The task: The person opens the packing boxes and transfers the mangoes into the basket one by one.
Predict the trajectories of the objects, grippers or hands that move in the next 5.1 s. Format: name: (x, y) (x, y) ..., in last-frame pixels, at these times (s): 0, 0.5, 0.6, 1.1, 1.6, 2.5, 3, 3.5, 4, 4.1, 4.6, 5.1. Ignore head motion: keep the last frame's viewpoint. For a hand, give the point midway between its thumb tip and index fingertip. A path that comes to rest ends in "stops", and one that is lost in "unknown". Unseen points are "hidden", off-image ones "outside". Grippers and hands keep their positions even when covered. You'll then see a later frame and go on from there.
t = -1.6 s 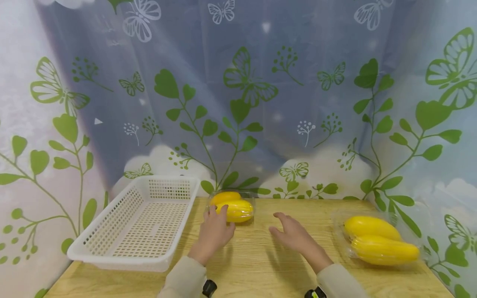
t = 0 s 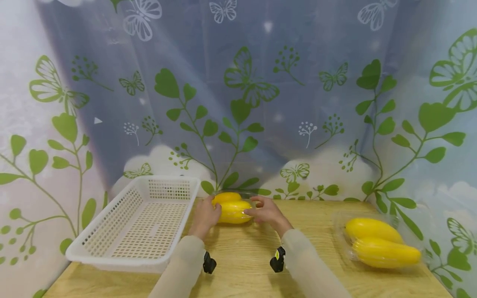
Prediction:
clear plastic clamshell box: (232, 208) (233, 209) (235, 210) (239, 218) (245, 223) (249, 231) stops
large yellow mango: (233, 212) (236, 213) (237, 215) (242, 223) (247, 229) (251, 238) stops
small orange-yellow mango: (227, 198) (228, 199) (229, 200) (233, 207) (238, 212) (242, 220) stops
left hand: (218, 198) (220, 200) (221, 200) (224, 209) (229, 216) (233, 224) (232, 224) (232, 224) (233, 228) stops
right hand: (247, 202) (250, 204) (252, 205) (258, 213) (263, 219) (269, 229) stops

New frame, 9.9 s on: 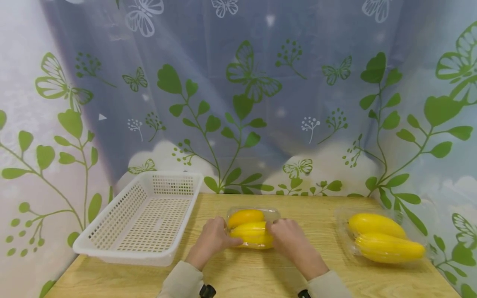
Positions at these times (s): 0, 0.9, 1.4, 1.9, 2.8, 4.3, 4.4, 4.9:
left hand: (235, 234) (235, 234) (235, 234) (236, 235) (238, 225) (239, 230) (238, 228) (236, 221)
right hand: (274, 228) (281, 219) stops

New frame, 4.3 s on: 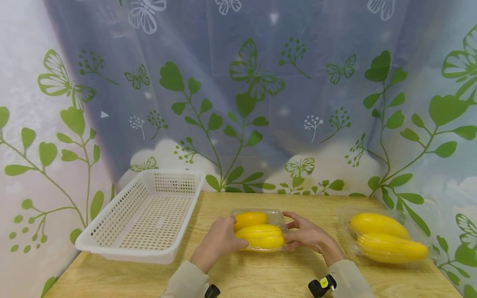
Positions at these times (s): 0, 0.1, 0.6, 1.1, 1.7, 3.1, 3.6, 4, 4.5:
left hand: (241, 229) (240, 227) (238, 220) (235, 212) (235, 212) (251, 219) (257, 221) (259, 227) (263, 231)

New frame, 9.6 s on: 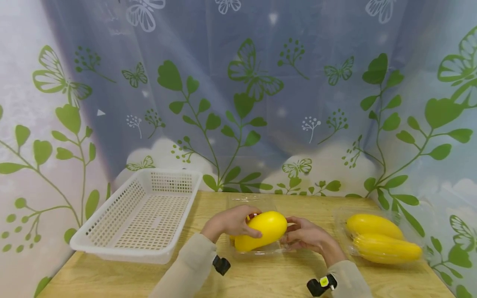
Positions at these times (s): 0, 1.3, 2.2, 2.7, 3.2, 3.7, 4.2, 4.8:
large yellow mango: (261, 231) (258, 224) (246, 218) (239, 213) (230, 209) (223, 206) (214, 202) (204, 197)
left hand: (263, 222) (255, 213) (244, 206) (237, 202) (230, 197) (223, 194) (215, 191) (206, 186)

